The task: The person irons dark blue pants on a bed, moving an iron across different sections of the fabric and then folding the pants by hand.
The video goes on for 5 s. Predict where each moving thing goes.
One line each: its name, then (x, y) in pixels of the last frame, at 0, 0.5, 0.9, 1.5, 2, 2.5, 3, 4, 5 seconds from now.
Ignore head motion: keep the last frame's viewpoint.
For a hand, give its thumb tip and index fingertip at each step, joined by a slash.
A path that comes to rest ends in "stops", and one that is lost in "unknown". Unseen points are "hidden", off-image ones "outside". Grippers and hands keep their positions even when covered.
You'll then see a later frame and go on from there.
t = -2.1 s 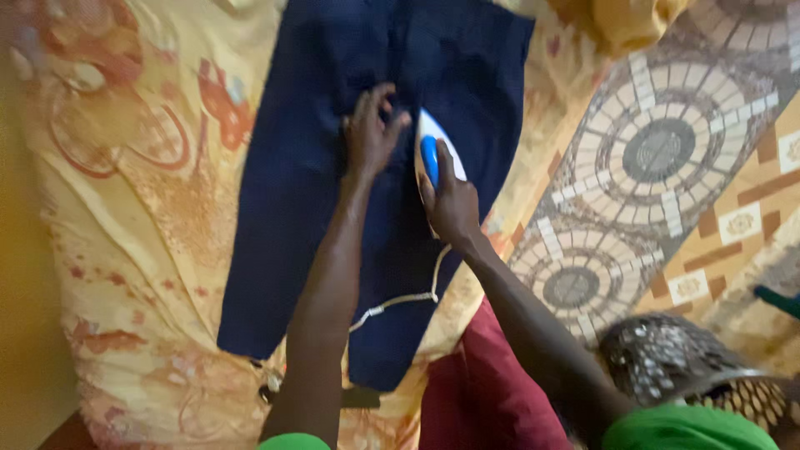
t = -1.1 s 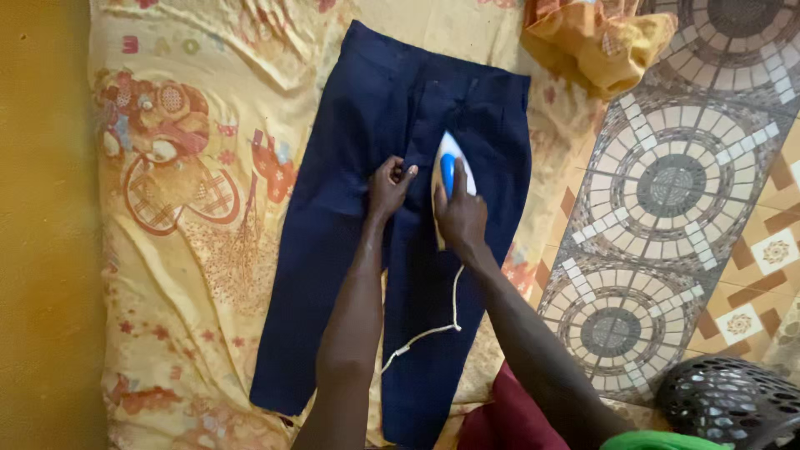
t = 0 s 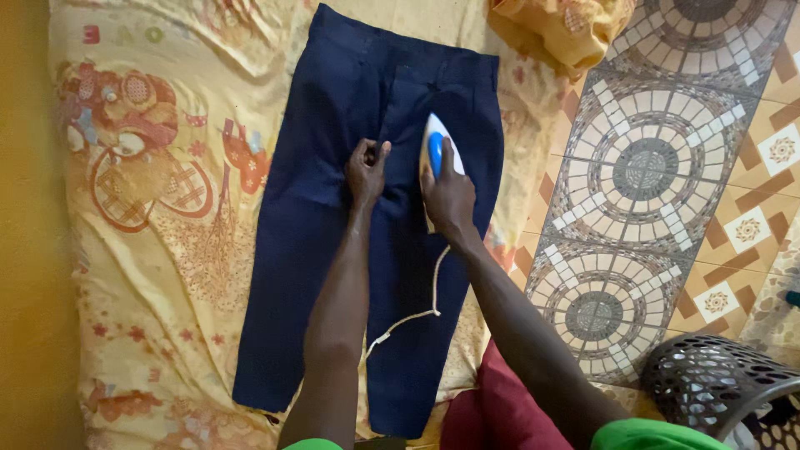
white and blue iron: (440, 162) (435, 208) (432, 210) (435, 212) (461, 206) (446, 201) (446, 183) (460, 153) (487, 204)
left hand: (388, 141)/(380, 154) (387, 144)/(378, 155) (396, 205)/(376, 204) (391, 191)/(386, 195) (392, 184)/(381, 182) (409, 151)/(388, 141) (396, 147)/(385, 156) (405, 107)/(396, 113) (450, 166)/(442, 137)
right hand: (426, 169)/(449, 135) (421, 216)/(432, 182) (419, 218)/(434, 185) (424, 217)/(437, 185) (448, 204)/(470, 174) (436, 202)/(450, 167) (430, 187)/(445, 149) (448, 160)/(473, 127) (475, 205)/(503, 174)

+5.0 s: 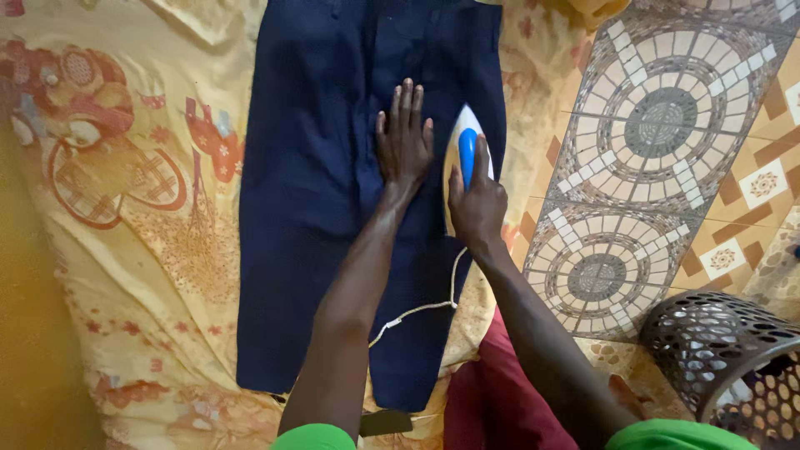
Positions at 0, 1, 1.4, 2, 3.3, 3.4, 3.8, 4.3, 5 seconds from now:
white and blue iron: (468, 162) (448, 204) (451, 211) (441, 227) (459, 169) (470, 183) (451, 185) (439, 178) (433, 126)
left hand: (429, 120)/(417, 85) (389, 173)/(363, 159) (377, 169)/(365, 170) (391, 191)/(372, 190) (378, 187)/(368, 191) (378, 187)/(367, 189) (378, 183)/(357, 178) (391, 120)/(376, 107) (382, 106)/(375, 112)
right hand: (454, 164)/(485, 128) (435, 217)/(456, 179) (437, 223)/(452, 184) (429, 234)/(441, 198) (449, 168)/(472, 131) (460, 185)/(484, 149) (442, 189)/(458, 150) (425, 185)/(438, 146) (418, 134)/(439, 92)

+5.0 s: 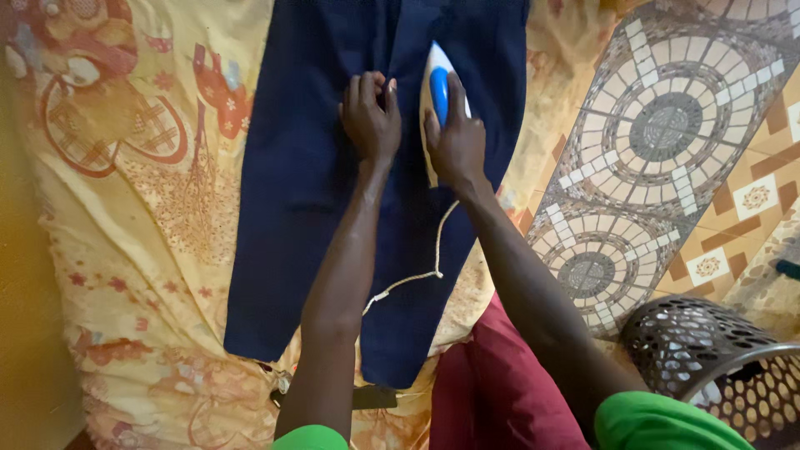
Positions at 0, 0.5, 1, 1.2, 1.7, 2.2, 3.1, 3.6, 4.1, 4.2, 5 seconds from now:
white and blue iron: (441, 106) (449, 109) (472, 119) (481, 127) (479, 188) (480, 178) (476, 177) (472, 240) (453, 215) (451, 217) (360, 115)
left hand: (392, 80)/(384, 85) (389, 80)/(380, 90) (387, 80)/(377, 87) (388, 84)/(377, 89) (433, 113)/(421, 87) (451, 140)/(431, 103) (450, 215)/(434, 185) (432, 208)/(418, 186) (395, 161)/(387, 148) (341, 144)/(331, 137) (298, 40)/(294, 47)
right hand: (426, 114)/(452, 72) (434, 119)/(463, 77) (460, 124)/(493, 85) (469, 126)/(503, 89) (465, 196)/(497, 161) (470, 183)/(502, 149) (466, 180)/(496, 146) (461, 252)/(481, 217) (443, 218)/(456, 185) (443, 223)/(455, 187) (351, 117)/(366, 75)

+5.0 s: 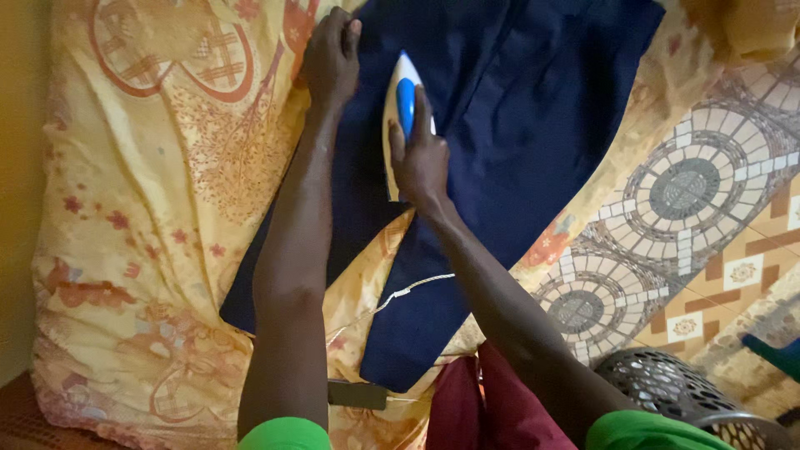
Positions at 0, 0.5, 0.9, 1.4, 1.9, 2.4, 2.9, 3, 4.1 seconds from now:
white and blue iron: (406, 121) (401, 137) (411, 118) (414, 116) (421, 101) (392, 131) (391, 133) (395, 119) (427, 119)
left hand: (357, 20)/(349, 25) (393, 16)/(372, 1) (411, 12)/outside (407, 17)/(390, 5) outside (350, 44)/(342, 59) (358, 50)/(354, 57) (357, 49)/(353, 57) (344, 44)/(338, 53)
right hand: (396, 120)/(425, 82) (390, 137)/(416, 98) (401, 118)/(432, 80) (404, 117)/(436, 80) (417, 100)/(448, 65) (382, 135)/(403, 90) (380, 146)/(391, 96) (380, 128)/(399, 79) (423, 118)/(458, 83)

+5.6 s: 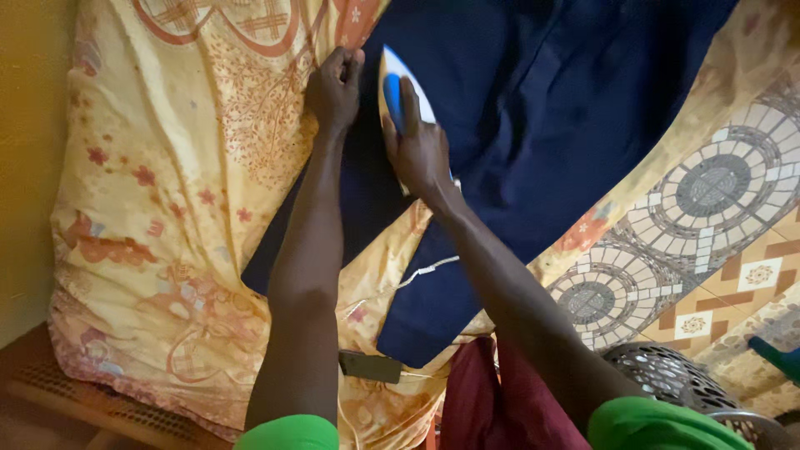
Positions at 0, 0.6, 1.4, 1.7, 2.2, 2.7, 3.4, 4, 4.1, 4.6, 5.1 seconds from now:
white and blue iron: (405, 115) (384, 113) (415, 127) (431, 112) (479, 84) (523, 39) (502, 54) (476, 64) (473, 89) (457, 106) (447, 90)
left hand: (359, 50)/(351, 66) (332, 101)/(329, 112) (326, 98)/(324, 108) (322, 97)/(319, 109) outside outside outside outside outside stops
right hand: (386, 121)/(410, 74) (367, 127)/(380, 80) (403, 122)/(438, 85) (425, 104)/(466, 72) (492, 67)/(541, 43) (515, 29)/(576, 4) (490, 45)/(544, 17) (461, 61)/(514, 31) (455, 85)/(508, 55) (447, 97)/(496, 65) (430, 87)/(474, 51)

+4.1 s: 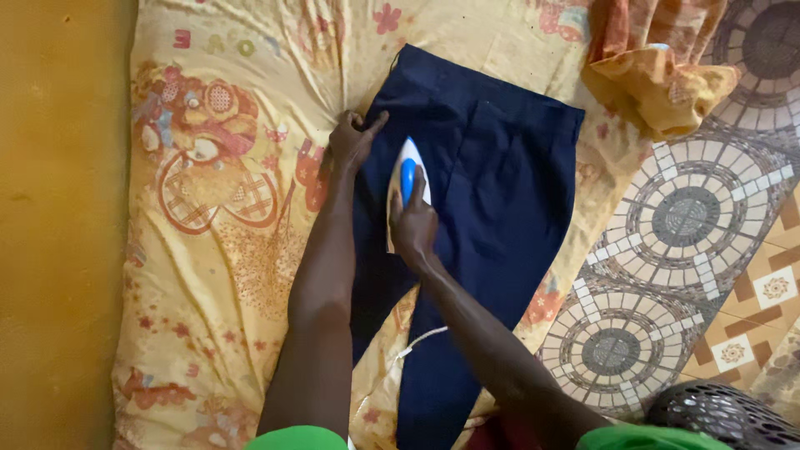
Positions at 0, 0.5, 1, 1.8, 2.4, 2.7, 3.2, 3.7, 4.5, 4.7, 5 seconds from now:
white and blue iron: (409, 191) (399, 206) (391, 198) (388, 209) (359, 353) (353, 394) (362, 389) (377, 348) (363, 350) (368, 323) (372, 313)
left hand: (386, 117)/(359, 125) (383, 115)/(358, 127) (381, 117)/(359, 126) (324, 264)/(317, 263) (445, 407)/(438, 405) (488, 401)/(472, 399) (481, 388)/(455, 377) (435, 370)/(425, 370) (389, 338)/(400, 340) stops
right hand: (396, 192)/(424, 164) (391, 202)/(416, 172) (378, 199)/(400, 168) (395, 214)/(402, 213) (363, 359)/(368, 342) (360, 404)/(360, 385) (365, 394)/(365, 375) (374, 356)/(363, 334) (366, 357)/(348, 345) (365, 332)/(351, 319) (364, 317)/(354, 300)

